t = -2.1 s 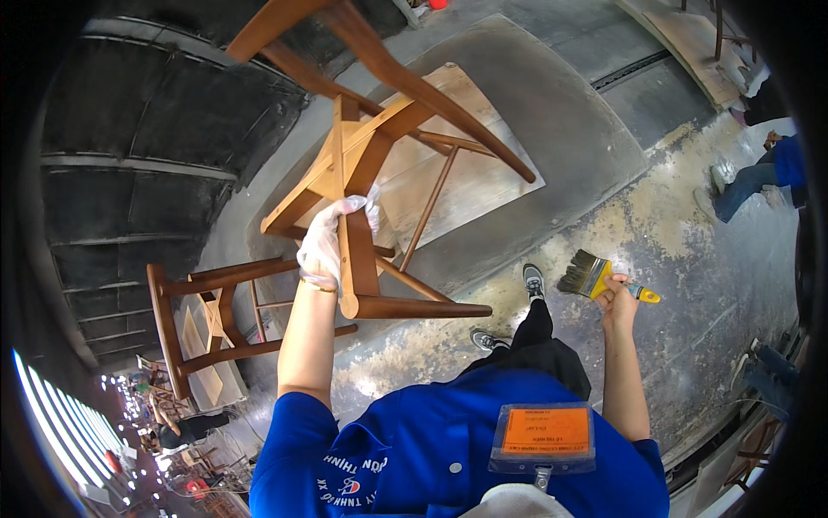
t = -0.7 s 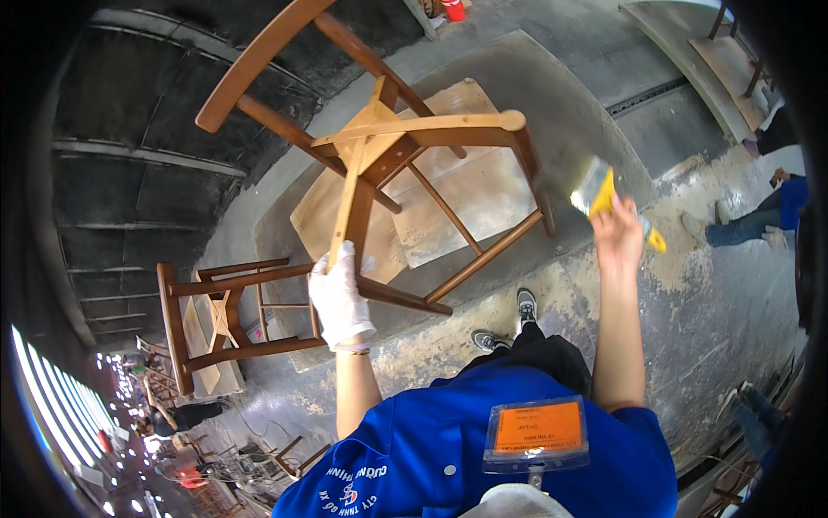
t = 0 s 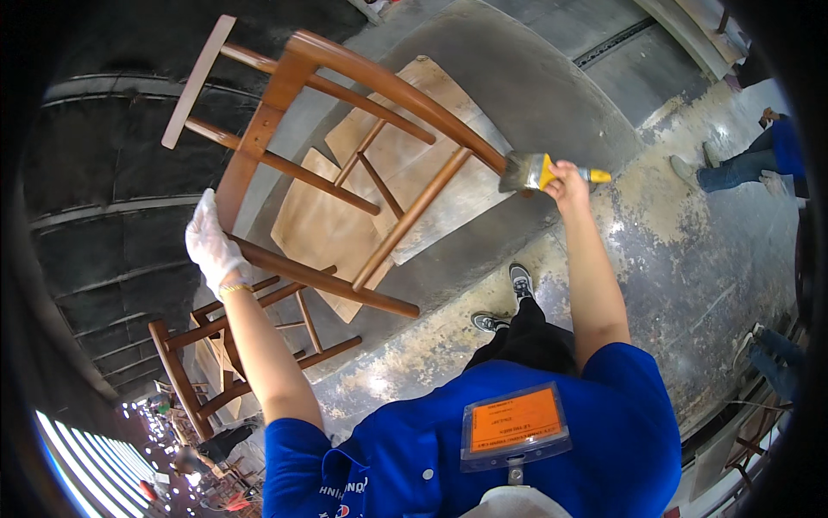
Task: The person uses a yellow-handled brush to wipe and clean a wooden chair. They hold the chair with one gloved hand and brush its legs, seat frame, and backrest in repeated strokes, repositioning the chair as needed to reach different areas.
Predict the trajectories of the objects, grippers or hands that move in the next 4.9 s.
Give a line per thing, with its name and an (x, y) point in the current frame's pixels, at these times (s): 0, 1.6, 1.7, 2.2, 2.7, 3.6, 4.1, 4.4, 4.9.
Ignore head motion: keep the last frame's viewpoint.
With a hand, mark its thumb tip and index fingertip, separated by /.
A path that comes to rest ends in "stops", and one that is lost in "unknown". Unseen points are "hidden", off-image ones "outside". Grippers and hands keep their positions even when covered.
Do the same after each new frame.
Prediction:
yellow-handled paint brush: (545, 172) (475, 162) (403, 237) (282, 251) (445, 292) (594, 321) (629, 270) (623, 246) (602, 234)
brown wooden chair frame: (310, 162) (314, 181) (310, 176) (288, 171) (304, 183) (334, 161) (329, 145) (332, 144) (324, 146)
left hand: (210, 197)/(212, 191) (208, 176)/(212, 171) (205, 175)/(214, 169) (197, 170)/(225, 164) (221, 156)/(225, 144) (356, 184)/(359, 196) (341, 166)/(345, 172) (352, 139)/(364, 135) (265, 222)/(246, 222)
right hand: (548, 164)/(557, 161) (460, 191)/(455, 197) (414, 247)/(412, 255) (300, 275)/(303, 270) (444, 291)/(449, 289) (600, 319)/(607, 318) (633, 266)/(639, 263) (623, 242)/(630, 238) (602, 231)/(608, 225)

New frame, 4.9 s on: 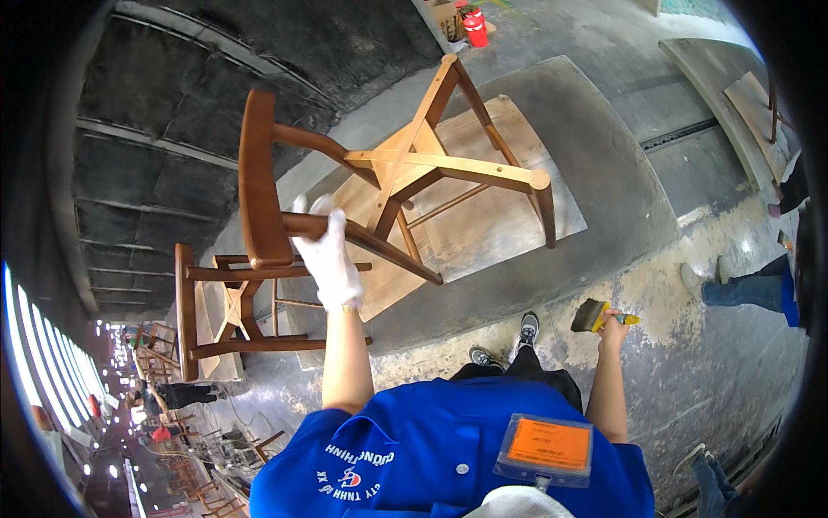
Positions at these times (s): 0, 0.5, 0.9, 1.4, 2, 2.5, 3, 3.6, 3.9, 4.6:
yellow-handled paint brush: (602, 317) (610, 285) (536, 185) (551, 217) (569, 236) (543, 169) (581, 201) (543, 201) (579, 268) (407, 172)
brown wooden chair frame: (401, 175) (386, 213) (362, 191) (364, 177) (365, 174) (370, 178) (370, 184) (364, 188) (367, 181) (351, 197)
left hand: (333, 217)/(315, 211) (275, 245)/(296, 242) (252, 175)/(260, 170) (256, 146)/(261, 143) (262, 141)/(264, 142) (260, 165)/(262, 155) (260, 166)/(262, 159) (262, 162)/(264, 156) (259, 160)/(262, 151) (266, 165)/(278, 170)
right hand: (602, 314)/(609, 311) (612, 285)/(620, 288) (551, 199)/(563, 203) (548, 215)/(553, 219) (568, 232)/(570, 235) (550, 185)/(561, 194) (576, 186)/(577, 181) (534, 209)/(537, 221) (572, 269)/(572, 276) (405, 194)/(406, 199)

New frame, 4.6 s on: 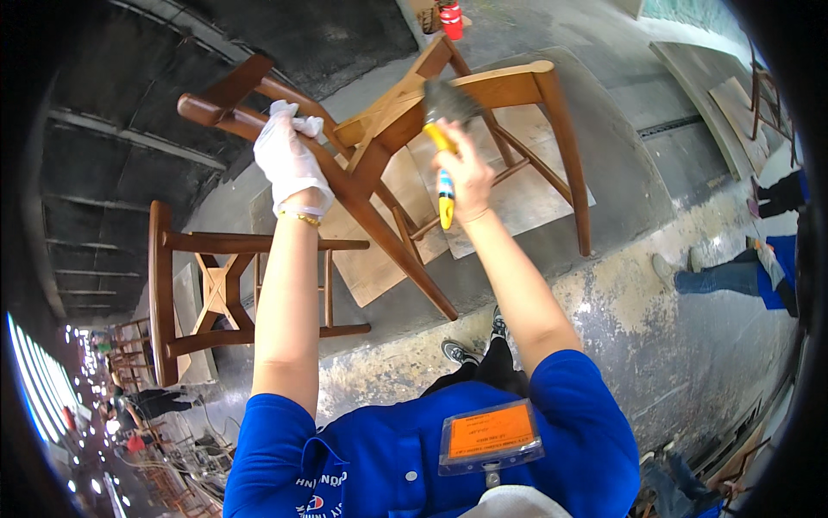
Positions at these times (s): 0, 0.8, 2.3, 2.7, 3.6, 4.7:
yellow-handled paint brush: (442, 137) (277, 155) (566, 326) (600, 341) (614, 203) (580, 212)
brown wooden chair frame: (386, 155) (392, 131) (364, 153) (448, 116) (454, 94) (414, 91)
left hand: (287, 110)/(302, 117) (197, 117)/(252, 91) (244, 115)/(252, 124) (429, 75)/(430, 67) (375, 93)/(370, 98) (323, 44)/(332, 57)
right hand: (437, 160)/(440, 164) (296, 176)/(303, 172) (568, 323)/(576, 324) (604, 338)/(609, 338) (621, 201)/(630, 204) (580, 216)/(586, 212)

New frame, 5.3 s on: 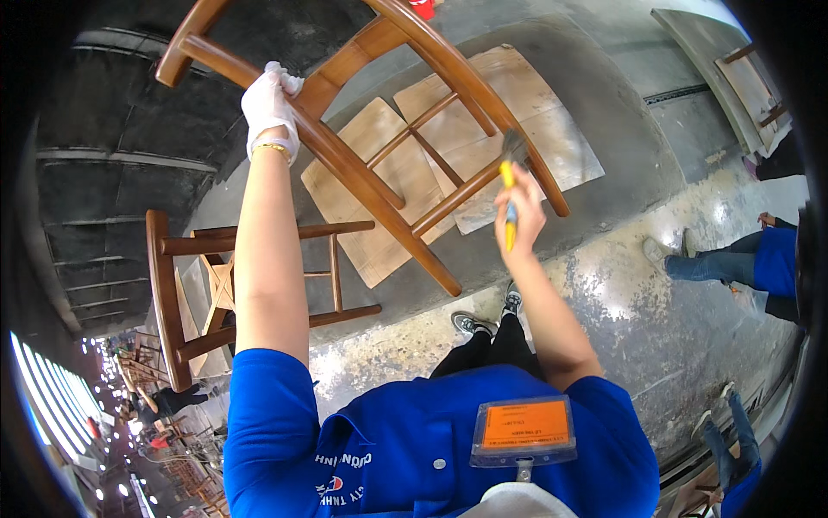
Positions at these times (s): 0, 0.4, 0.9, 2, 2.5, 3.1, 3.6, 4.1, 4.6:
yellow-handled paint brush: (508, 179) (488, 205) (362, 109) (436, 254) (528, 254) hidden (176, 19) hidden hidden
brown wooden chair frame: (369, 97) (368, 101) (367, 84) (371, 88) (373, 81) (398, 80) (380, 89) (409, 74) (425, 73)
left hand: (282, 66)/(284, 75) (286, 68)/(298, 84) (300, 79)/(311, 94) (282, 49)/(294, 62) (298, 53)/(312, 80) (344, 71)/(349, 96) (331, 57)/(332, 59) (354, 67)/(360, 88) (359, 70)/(371, 92)
right hand: (498, 200)/(497, 206) (480, 220)/(486, 223) (374, 121)/(377, 124) (445, 280)/(447, 275) (534, 264)/(529, 261) unknown

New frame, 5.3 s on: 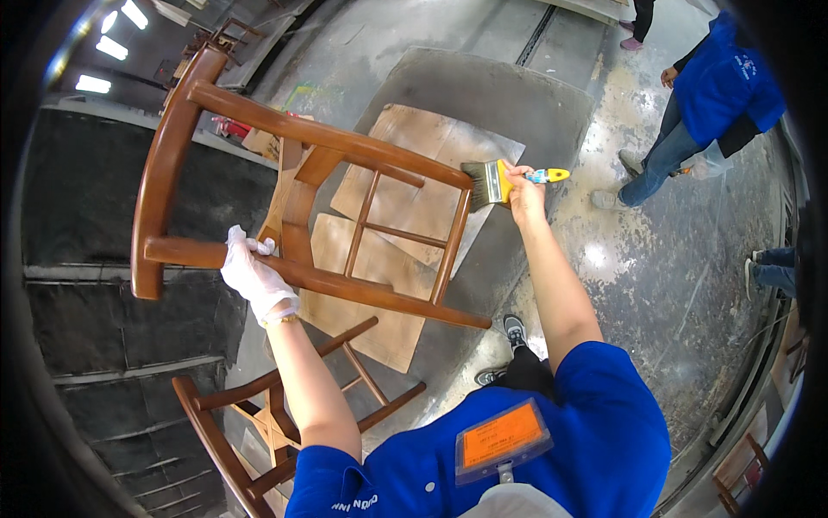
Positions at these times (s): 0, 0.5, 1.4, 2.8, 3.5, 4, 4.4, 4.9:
yellow-handled paint brush: (502, 183) (614, 302) (397, 270) (609, 391) (546, 334) (307, 377) (169, 402) (185, 447)
brown wooden chair frame: (304, 207) (329, 195) (345, 199) stops
brown wooden chair frame: (278, 421) (278, 421) (278, 421) (297, 435) (265, 405) (266, 402) (254, 395) (252, 394)
left hand: (237, 231)/(254, 250) (303, 225)/(306, 234) (404, 375)/(393, 366) (310, 474)/(312, 470) (241, 449)/(246, 452) (249, 452)/(252, 454) (231, 439)/(238, 442) (229, 426)/(235, 427)
right hand: (511, 180)/(517, 177) (617, 287)/(623, 290) (398, 254)/(407, 247) (592, 388)/(591, 389) (543, 329)/(541, 328) (318, 382)/(308, 370) (182, 405)/(177, 412) (201, 448)/(198, 457)

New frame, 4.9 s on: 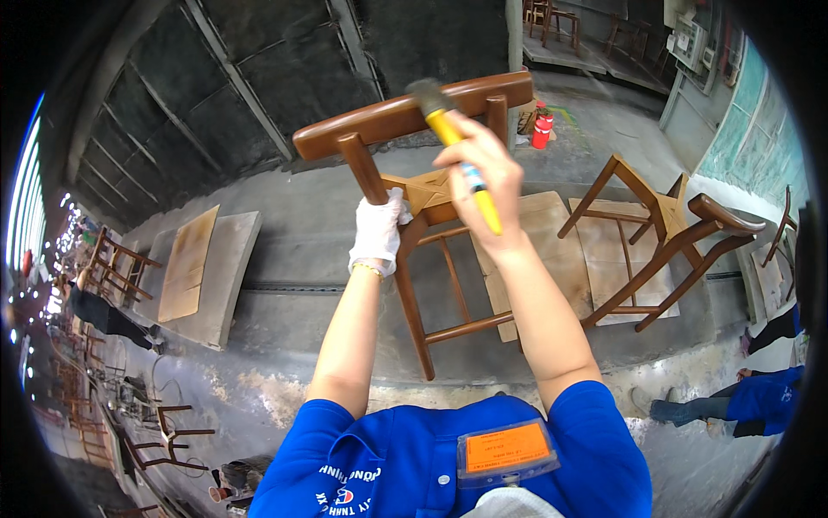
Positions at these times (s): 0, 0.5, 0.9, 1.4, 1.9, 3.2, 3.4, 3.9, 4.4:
yellow-handled paint brush: (449, 135) (438, 116) (306, 145) (393, 218) (429, 357) (469, 330) (448, 375) (505, 344) (547, 277)
brown wooden chair frame: (424, 205) (438, 196) (454, 191) (449, 192) (441, 196) (441, 198) (436, 197) (442, 185) (444, 190)
left hand: (400, 192)/(400, 200) (412, 185)/(408, 190) (415, 189)/(419, 182) (347, 147)/(383, 139) (400, 133)/(400, 148) (403, 139)/(402, 147) (405, 136)/(404, 149) (405, 124)/(404, 139) (407, 134)/(406, 149)
right hand: (459, 164)/(445, 161) (414, 137)/(401, 132) (320, 172)/(310, 169) (396, 238)/(403, 237) (425, 375)/(424, 373) (469, 338)/(477, 339) (451, 370)/(459, 371) (507, 341)/(514, 342) (549, 266)/(551, 270)

